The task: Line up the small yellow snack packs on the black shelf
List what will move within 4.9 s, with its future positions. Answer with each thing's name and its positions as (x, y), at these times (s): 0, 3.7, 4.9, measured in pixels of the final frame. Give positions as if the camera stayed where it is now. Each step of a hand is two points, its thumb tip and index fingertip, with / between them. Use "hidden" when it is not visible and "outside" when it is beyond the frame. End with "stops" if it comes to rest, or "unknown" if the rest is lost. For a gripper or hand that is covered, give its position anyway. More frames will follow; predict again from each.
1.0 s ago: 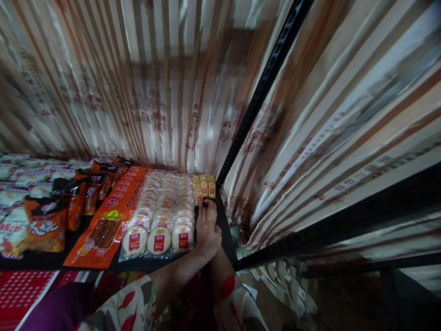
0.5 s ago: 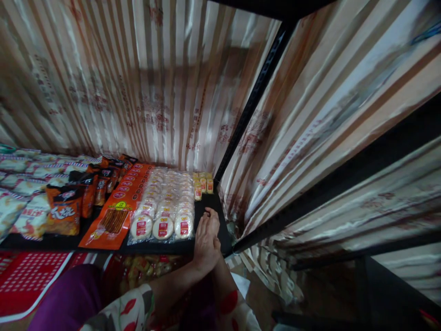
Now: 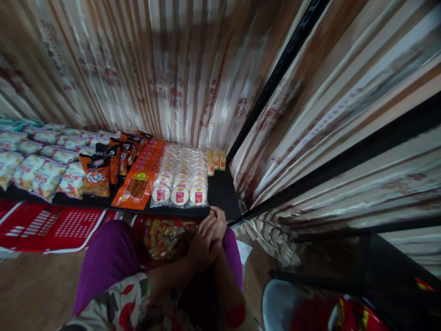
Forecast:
small yellow snack pack: hidden (192, 238) (215, 220)
left hand: (218, 242)/(219, 222) (180, 242)/(186, 240) (207, 220)/(215, 220)

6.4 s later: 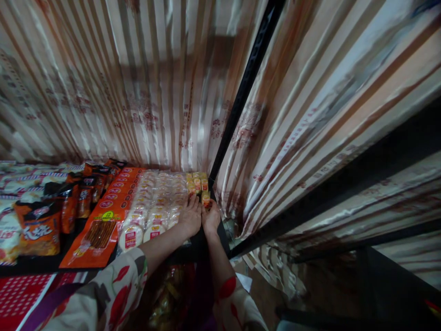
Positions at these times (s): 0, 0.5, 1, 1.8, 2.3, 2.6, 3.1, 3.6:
small yellow snack pack: (206, 200) (203, 190) (200, 189) stops
left hand: (200, 215)/(201, 205) (196, 213)/(198, 204) (195, 212)/(199, 204) (196, 211)/(197, 204) (197, 210)/(197, 204) (197, 210)/(198, 204) (203, 219)/(205, 209) (197, 281)/(205, 263)
right hand: (204, 205)/(209, 200) (201, 196)/(206, 190) (200, 195)/(204, 188) (202, 197)/(200, 196) (202, 197)/(203, 193) (202, 196)/(203, 192) (209, 205)/(209, 200) (203, 248)/(202, 240)

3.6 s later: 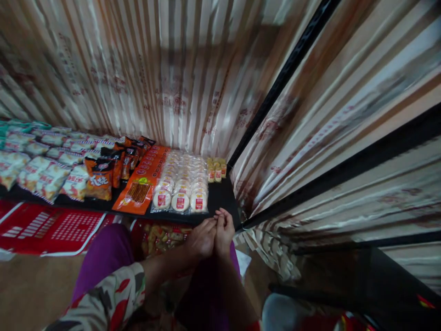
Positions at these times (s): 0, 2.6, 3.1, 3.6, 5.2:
small yellow snack pack: hidden hidden (171, 233) (179, 247) (198, 242)
right hand: (222, 215)/(220, 211) (172, 245)/(170, 243) (179, 248)/(173, 247) (182, 242)/(180, 242) (205, 242)/(202, 241)

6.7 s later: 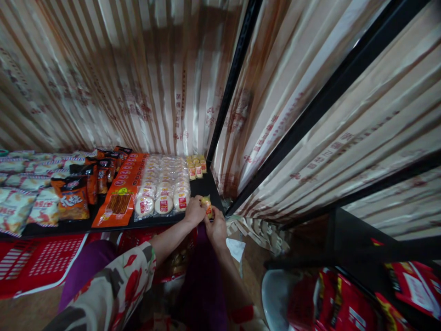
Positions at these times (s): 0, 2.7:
small yellow snack pack: (208, 209) (206, 168)
left hand: (203, 205)/(203, 200) (208, 174)/(210, 171)
right hand: (207, 213)/(209, 207) (207, 175)/(208, 169)

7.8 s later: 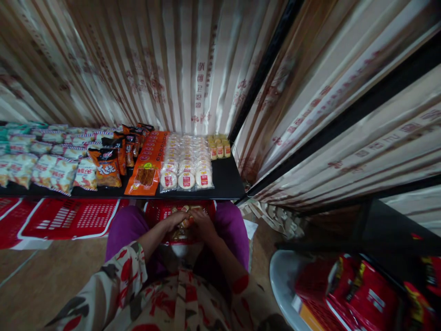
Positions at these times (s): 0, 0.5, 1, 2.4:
small yellow snack pack: (187, 222) (197, 219) (208, 212) (229, 189)
left hand: (189, 219)/(190, 219) (197, 213)/(198, 215) (207, 215)/(205, 212) (222, 193)/(225, 189)
right hand: (191, 224)/(189, 212) (197, 223)/(196, 214) (208, 217)/(208, 212) (228, 193)/(229, 190)

